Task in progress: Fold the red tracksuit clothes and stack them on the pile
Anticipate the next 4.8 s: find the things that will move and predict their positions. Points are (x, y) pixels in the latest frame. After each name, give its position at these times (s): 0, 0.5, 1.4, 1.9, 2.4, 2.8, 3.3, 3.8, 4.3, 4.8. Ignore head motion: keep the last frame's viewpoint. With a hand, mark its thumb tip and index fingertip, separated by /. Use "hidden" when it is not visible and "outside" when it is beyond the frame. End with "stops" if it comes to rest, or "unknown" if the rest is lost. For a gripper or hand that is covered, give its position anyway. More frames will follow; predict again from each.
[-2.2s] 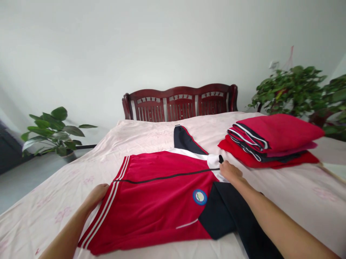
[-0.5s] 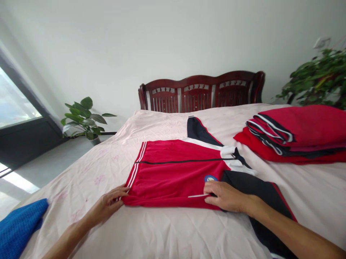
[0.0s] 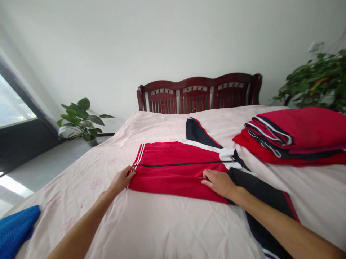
left hand: (134, 171)/(134, 171) (157, 191)/(160, 177) (182, 180)/(183, 174) (165, 163)/(163, 159) (140, 157)/(142, 148) (126, 174)/(129, 160) (132, 171)/(131, 169) (128, 175)/(124, 171) (130, 173)/(124, 175) (128, 171)/(123, 174)
right hand: (204, 179)/(205, 179) (213, 180)/(207, 173) (202, 163)/(197, 156) (250, 216)/(236, 180) (238, 187)/(231, 175) (248, 183)/(235, 172) (251, 193)/(237, 181) (250, 189)/(240, 181) (251, 192)/(241, 180) (245, 186)/(240, 185)

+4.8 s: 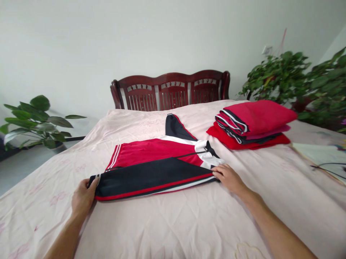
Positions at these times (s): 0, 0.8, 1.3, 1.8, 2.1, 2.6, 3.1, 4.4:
left hand: (99, 176)/(94, 181) (97, 177)/(96, 181) (97, 175)/(96, 175) (102, 173)/(100, 174) (106, 171)/(108, 167) (126, 180)/(125, 169) (128, 180)/(127, 168) (134, 157)/(135, 155)
right hand: (213, 172)/(210, 171) (217, 176)/(214, 172) (202, 170)/(203, 169) (201, 169)/(205, 171) (201, 167)/(202, 168) (177, 159)/(181, 160) (168, 162)/(169, 154) (173, 156)/(174, 155)

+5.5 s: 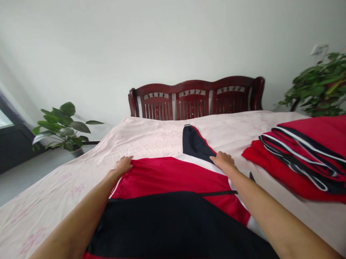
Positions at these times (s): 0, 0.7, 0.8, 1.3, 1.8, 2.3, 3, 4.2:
red tracksuit jacket with navy sleeves: (176, 196) (178, 197) (178, 199) (179, 201) (179, 202) (181, 201) (179, 205) (180, 208)
left hand: (131, 165)/(133, 157) (126, 169)/(128, 171) (119, 176)/(123, 177) (129, 179)/(139, 178) (171, 192)/(176, 183) (169, 179)/(172, 173) (181, 181)/(183, 182) (120, 196)/(132, 187)
right hand: (211, 157)/(218, 156) (227, 158)/(226, 156) unknown

